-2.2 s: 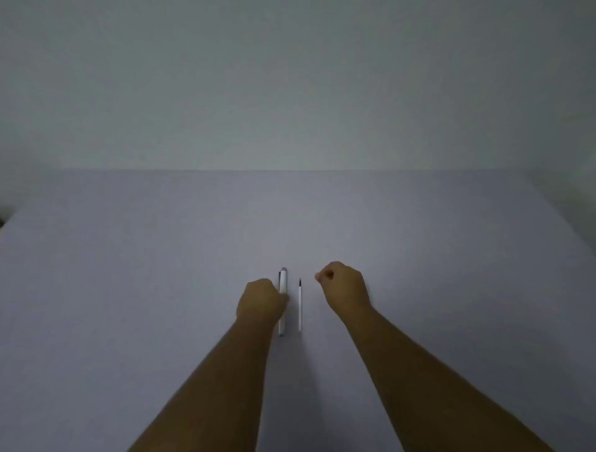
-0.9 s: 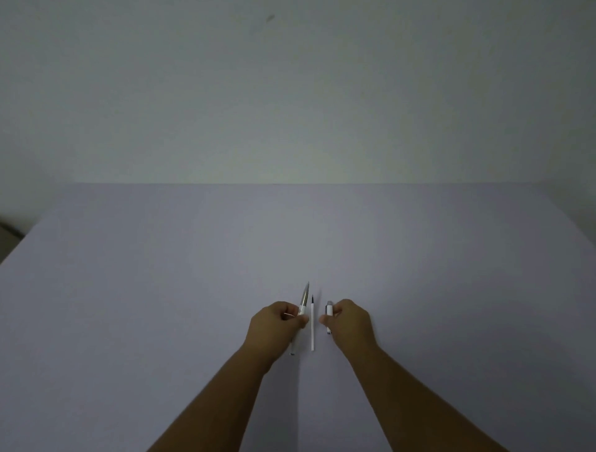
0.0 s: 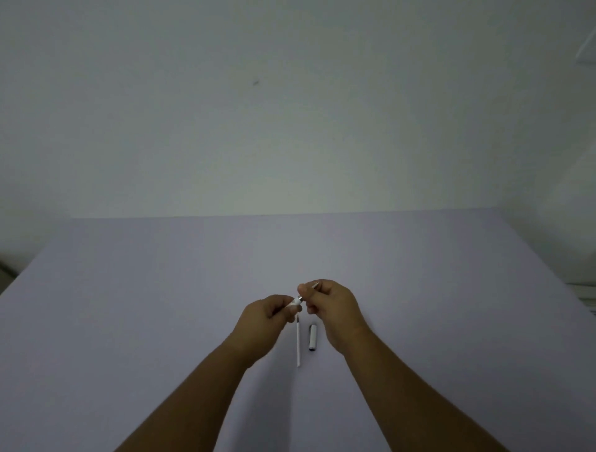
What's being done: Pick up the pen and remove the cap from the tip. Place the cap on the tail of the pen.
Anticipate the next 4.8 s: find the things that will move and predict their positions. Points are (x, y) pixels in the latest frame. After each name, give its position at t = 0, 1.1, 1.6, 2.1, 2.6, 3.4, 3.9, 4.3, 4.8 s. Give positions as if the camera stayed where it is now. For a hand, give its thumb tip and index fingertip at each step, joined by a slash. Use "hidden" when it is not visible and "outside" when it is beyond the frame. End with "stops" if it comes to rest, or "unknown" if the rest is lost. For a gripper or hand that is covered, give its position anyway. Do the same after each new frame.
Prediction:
white pen barrel: (292, 305) (300, 298) (304, 295) (303, 292) (306, 296) (294, 289) (299, 297) (300, 302) (305, 306)
silver pen tip section: (310, 292) (312, 296) (318, 293) (325, 284) (325, 291) (350, 257) (328, 334) stops
clear refill with dark ink: hidden hidden hidden hidden hidden (312, 277) (310, 279) (311, 284) (315, 292)
left hand: (293, 301)/(301, 311) (299, 294)/(300, 303) (301, 292)/(302, 302) (300, 289)/(306, 298) (303, 293)/(308, 301) (297, 286)/(311, 285) (302, 289)/(311, 287) (303, 296)/(312, 294) (308, 300)/(314, 297)
right hand: (298, 286)/(299, 293) (313, 288)/(314, 290) (315, 281)/(315, 290) (321, 296)/(317, 281) (318, 288)/(317, 286) (344, 254)/(347, 247) (326, 333)/(330, 332) (324, 334)/(329, 331) (318, 290)/(315, 291)

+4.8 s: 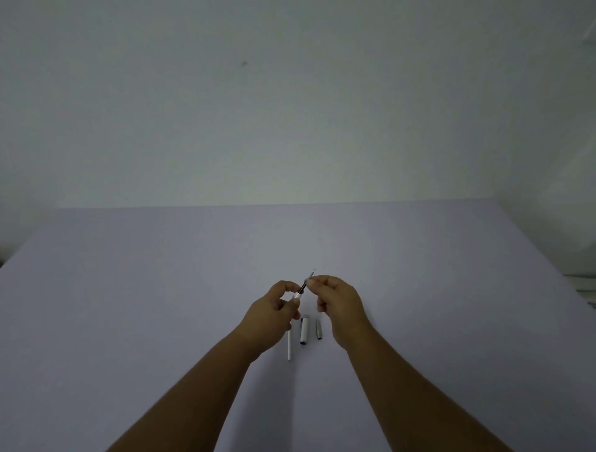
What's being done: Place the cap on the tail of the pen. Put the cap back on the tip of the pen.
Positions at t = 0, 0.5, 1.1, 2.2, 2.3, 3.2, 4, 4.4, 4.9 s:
white pen barrel: (294, 299) (296, 302) (282, 297) (251, 311) (253, 312) (267, 300) (263, 302) (272, 301) (286, 308)
silver pen tip section: (319, 329) (319, 329) (319, 329) (319, 329) (319, 329) (319, 329) (310, 273) (307, 278) (307, 296)
white pen refill: (289, 340) (289, 340) (289, 340) (276, 299) (281, 281) (277, 287) (277, 294) (286, 297) hidden
clear refill with dark ink: (304, 284) (334, 316) (334, 338) (332, 331) stops
left hand: (298, 293)/(304, 290) (299, 299)/(300, 292) (285, 300)/(287, 294) (255, 314)/(257, 307) (255, 316)/(259, 310) (275, 290)/(278, 295) (273, 293)/(278, 299) (282, 293)/(286, 298) (295, 307)/(296, 310)
right hand: (308, 282)/(305, 283) (336, 300)/(335, 310) (329, 315)/(335, 328) (283, 282)/(283, 292) (292, 268)/(288, 278) (315, 301)/(316, 308) (309, 275)/(304, 278) (308, 278)/(303, 278) (308, 299)/(303, 294)

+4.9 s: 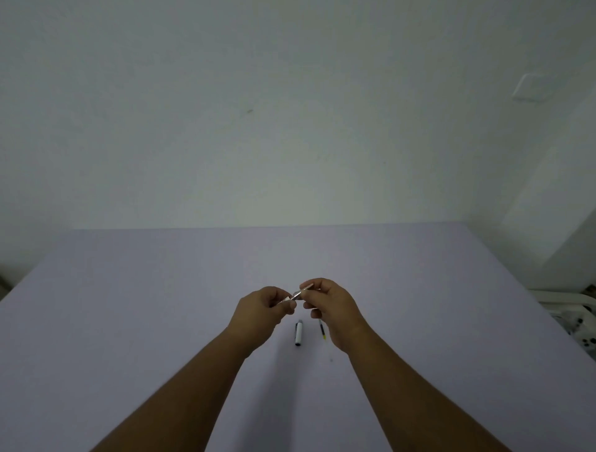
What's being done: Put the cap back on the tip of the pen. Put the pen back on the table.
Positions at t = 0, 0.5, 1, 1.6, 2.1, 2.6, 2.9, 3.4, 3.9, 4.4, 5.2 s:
white pen barrel: (285, 301) (285, 302) (286, 300) (287, 298) (292, 297) (295, 295) (295, 293) (296, 293) (297, 294) (283, 293) (272, 320)
white pen cap with clip: (298, 333) (298, 333) (298, 333) (298, 333) (298, 333) (298, 333) (298, 333) (298, 333) (298, 333) (298, 333) (292, 294)
silver pen tip section: (302, 291) (300, 296) (300, 294) (306, 291) (308, 291) (310, 289) (312, 286) (315, 284) (316, 285) (291, 282) (274, 288)
left hand: (292, 300)/(292, 303) (294, 300)/(292, 304) (294, 297)/(291, 300) (296, 296)/(293, 298) (302, 295)/(300, 298) (305, 293)/(301, 296) (306, 291)/(303, 294) (307, 291)/(304, 293) (308, 294)/(304, 297) (287, 290)/(288, 293) (277, 310)/(279, 305)
right hand: (302, 294)/(299, 290) (298, 292)/(301, 298) (298, 283)/(299, 288) (298, 289)/(297, 289) (300, 283)/(305, 293) (303, 280)/(307, 290) (303, 282)/(305, 288) (305, 284)/(304, 283) (308, 282)/(306, 283) (309, 274)/(310, 285) (292, 288)/(288, 296)

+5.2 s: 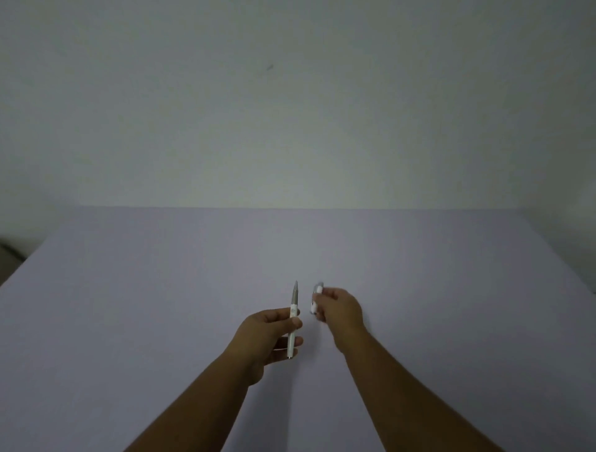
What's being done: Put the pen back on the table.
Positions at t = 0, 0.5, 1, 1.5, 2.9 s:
white pen barrel: (292, 332) (307, 340) (314, 351) (321, 348) (326, 359)
white pen cap with clip: (317, 298) (321, 287) (326, 301) (327, 303) (326, 320)
left hand: (299, 321)/(301, 314) (313, 328)/(317, 325) (320, 334)/(323, 334) (326, 333)/(328, 332) (328, 343)/(323, 341)
right hand: (315, 290)/(311, 299) (313, 283)/(315, 283) (317, 298)/(319, 300) (332, 289)/(330, 298) (345, 344)/(342, 341)

